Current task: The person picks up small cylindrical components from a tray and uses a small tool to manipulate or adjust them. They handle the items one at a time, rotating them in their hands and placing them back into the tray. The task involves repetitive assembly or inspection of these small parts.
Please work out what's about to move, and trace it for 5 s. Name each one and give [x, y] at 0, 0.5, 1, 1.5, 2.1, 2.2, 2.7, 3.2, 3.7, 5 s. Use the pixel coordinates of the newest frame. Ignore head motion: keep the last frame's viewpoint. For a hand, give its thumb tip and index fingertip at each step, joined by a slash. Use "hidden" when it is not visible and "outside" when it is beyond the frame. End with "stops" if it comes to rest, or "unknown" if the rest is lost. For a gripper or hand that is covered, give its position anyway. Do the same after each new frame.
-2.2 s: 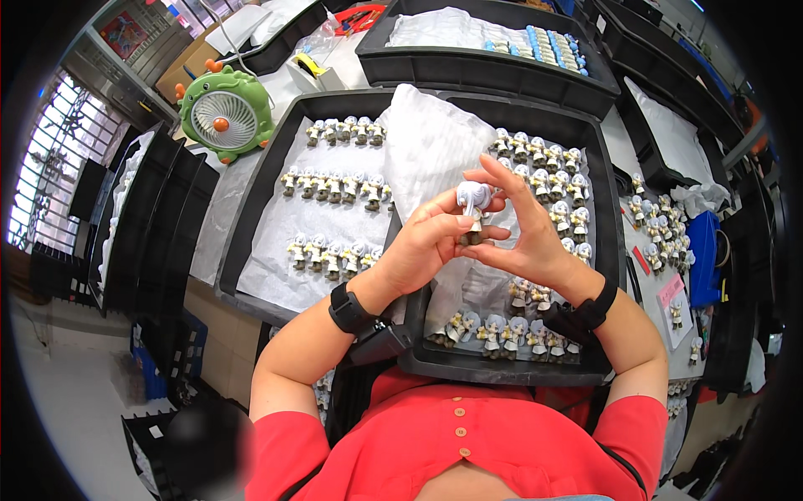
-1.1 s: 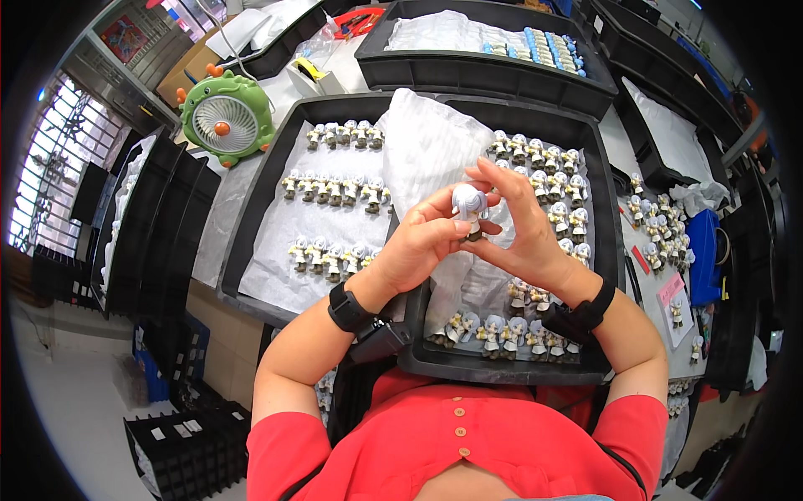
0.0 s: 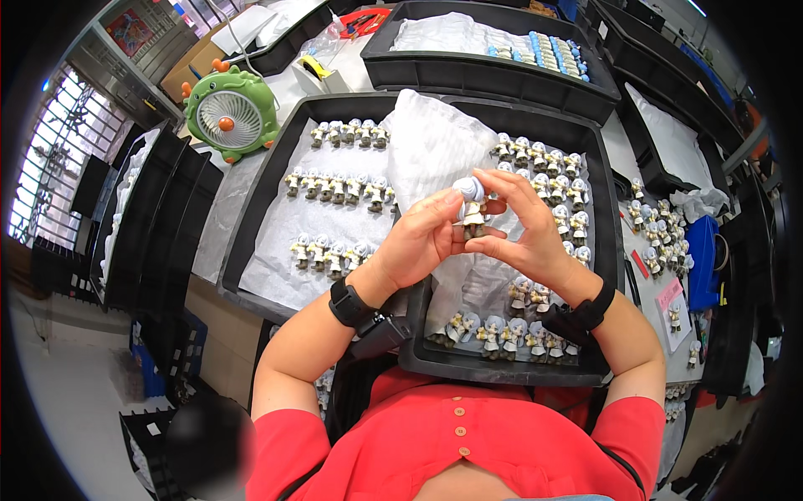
small white-haired figurine: [472, 207] [467, 200] [466, 197] [472, 188] [277, 219] [274, 227] [293, 236] [288, 242] stops
left hand: [454, 190]/[486, 185] [449, 184]/[479, 180] [452, 186]/[467, 182] [469, 189]/[478, 162] [291, 228]/[282, 208] [283, 238]/[276, 219] [295, 242]/[298, 223] [401, 179]/[407, 162] [487, 242]/[494, 225] [463, 197]/[485, 191]
right hand: [471, 246]/[478, 174] [476, 235]/[480, 182] [474, 232]/[482, 186] [489, 220]/[491, 184] [496, 202]/[490, 177] [499, 201]/[493, 179] [500, 196]/[495, 182] [491, 229]/[488, 186] [501, 223]/[495, 203] [503, 217]/[483, 179]

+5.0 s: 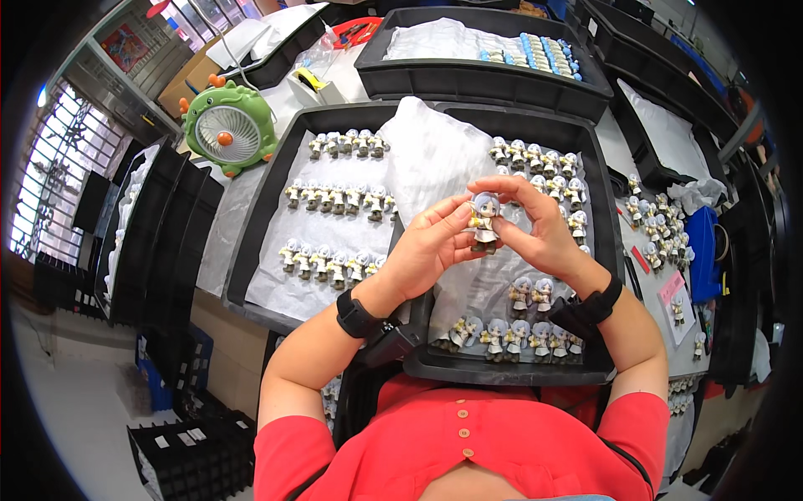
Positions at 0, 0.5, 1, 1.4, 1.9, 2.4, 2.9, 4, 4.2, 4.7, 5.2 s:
right hand: [501, 221]/[479, 184] [477, 253]/[476, 176] [474, 260]/[476, 173] [474, 258]/[473, 174] [472, 258]/[471, 176] [473, 257]/[471, 176] [473, 259]/[472, 176] [472, 255]/[484, 163] [471, 254]/[486, 163] [470, 248]/[483, 168] [467, 252]/[470, 181]

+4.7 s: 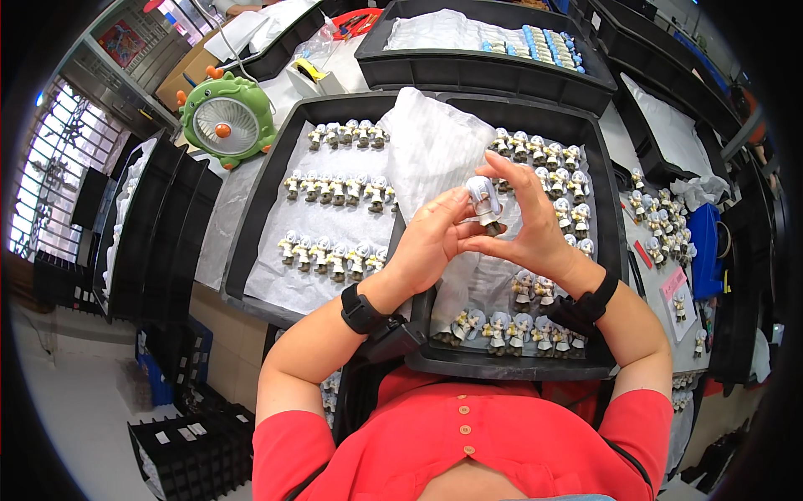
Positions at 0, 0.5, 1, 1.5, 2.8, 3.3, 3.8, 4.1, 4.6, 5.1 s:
small white-haired figurine: [486, 205] [477, 210] [472, 206] stops
left hand: [463, 191]/[487, 187] [483, 205]/[493, 192] [475, 200]/[488, 183] [473, 198]/[488, 187] [459, 187]/[484, 178] [454, 182]/[482, 176] [450, 180]/[484, 182] [465, 190]/[487, 182] [472, 201]/[488, 191] [448, 174]/[492, 187]
right hand: [472, 240]/[487, 158] [469, 244]/[473, 172] [471, 238]/[475, 164] [472, 241]/[476, 164] [473, 238]/[476, 164] [474, 241]/[479, 162] [475, 241]/[478, 161] [477, 235]/[478, 162] [477, 235]/[474, 169] [469, 246]/[474, 171]

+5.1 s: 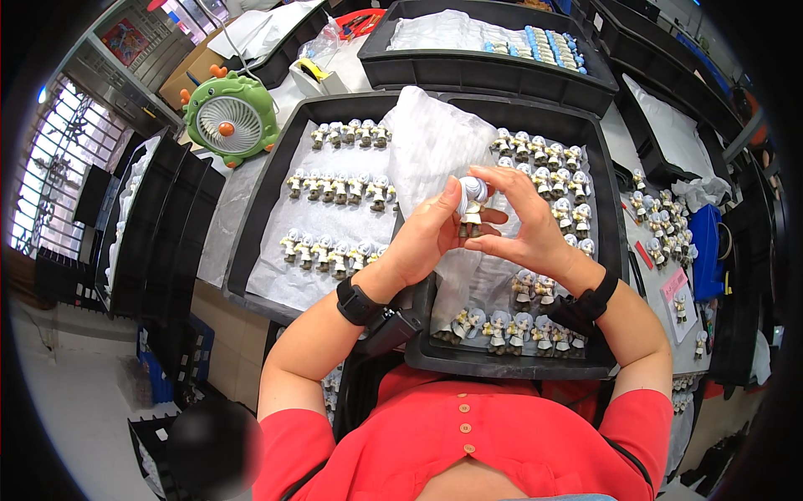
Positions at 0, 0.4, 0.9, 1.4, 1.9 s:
small white-haired figurine: [470, 207] [472, 205] [472, 202] [272, 210] [278, 234]
left hand: [449, 173]/[494, 186] [449, 176]/[492, 185] [464, 181]/[484, 182] [284, 217]/[273, 207] [285, 233]/[280, 218]
right hand: [470, 245]/[475, 170] [471, 243]/[478, 168] [479, 236]/[482, 164] [490, 217]/[490, 159] [493, 209]/[486, 172]

